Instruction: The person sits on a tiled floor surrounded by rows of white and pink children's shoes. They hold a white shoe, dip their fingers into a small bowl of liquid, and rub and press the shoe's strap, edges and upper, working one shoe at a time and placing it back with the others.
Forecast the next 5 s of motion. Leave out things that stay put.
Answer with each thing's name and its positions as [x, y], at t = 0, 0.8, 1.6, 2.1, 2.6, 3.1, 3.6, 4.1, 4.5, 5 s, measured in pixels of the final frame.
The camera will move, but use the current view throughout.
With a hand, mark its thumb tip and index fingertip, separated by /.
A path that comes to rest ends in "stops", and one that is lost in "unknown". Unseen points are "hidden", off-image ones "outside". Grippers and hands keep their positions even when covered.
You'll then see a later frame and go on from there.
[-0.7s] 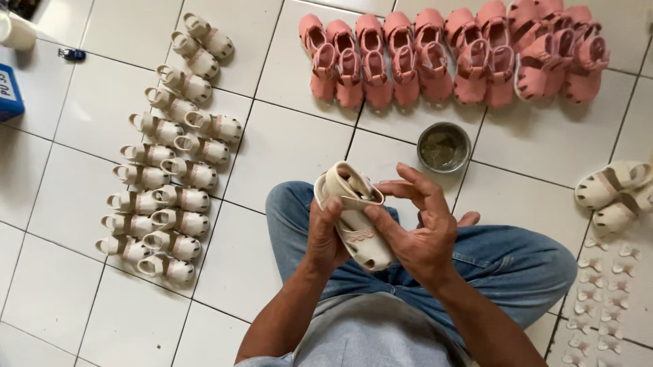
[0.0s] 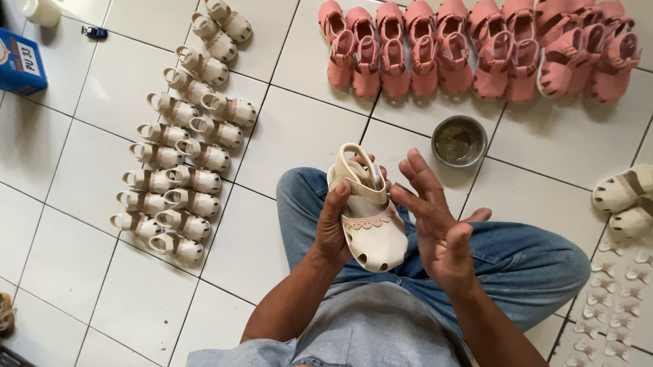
white children's shoe with pink trim: [367, 214] [372, 206] [337, 196] [319, 144] [238, 96] [256, 79] stops
small metal bowl: [459, 142] [459, 142] [459, 142] [459, 142] [459, 142] [459, 142] [457, 151] [451, 212] [456, 208] [443, 176]
left hand: [344, 184]/[366, 158] [364, 181]/[374, 167] [369, 170]/[364, 147] [298, 164]/[281, 157] [325, 200]/[292, 187] [311, 201]/[278, 186] [309, 165]/[299, 149] [384, 262]/[376, 160] [393, 248]/[372, 157] [399, 223]/[362, 142]
right hand: [470, 230]/[394, 194] [406, 262]/[399, 195] [407, 221]/[427, 154] [373, 171]/[388, 128] [293, 129]/[295, 85] [429, 164]/[446, 139] [463, 167]/[493, 150] [442, 264]/[442, 178] [413, 239]/[440, 177] [413, 220]/[456, 192]

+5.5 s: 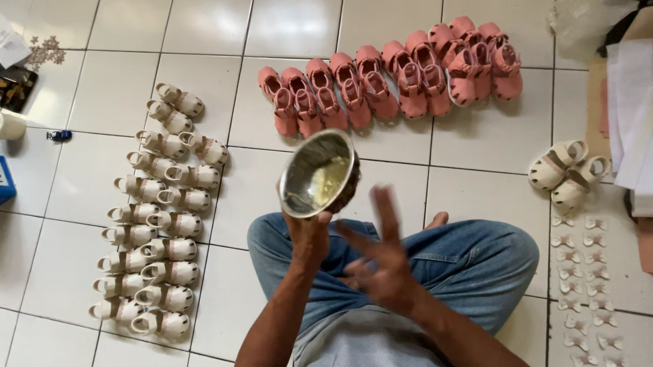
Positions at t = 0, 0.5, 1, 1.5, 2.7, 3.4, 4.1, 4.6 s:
small metal bowl: [319, 174] [326, 182] [328, 181] [342, 185] [430, 247] [570, 360] outside outside
left hand: [332, 216]/[299, 169] [356, 221]/[302, 172] [343, 223]/[315, 171] [362, 234]/[309, 175] [368, 290]/[350, 197] [456, 339]/[490, 259] [364, 234]/[374, 214] [459, 243]/[462, 210]
right hand: [376, 248]/[386, 189] [355, 220]/[370, 187] [426, 241]/[385, 185] [371, 225]/[383, 180] [431, 245]/[445, 208] outside/[580, 363] outside [474, 295]/[480, 247]

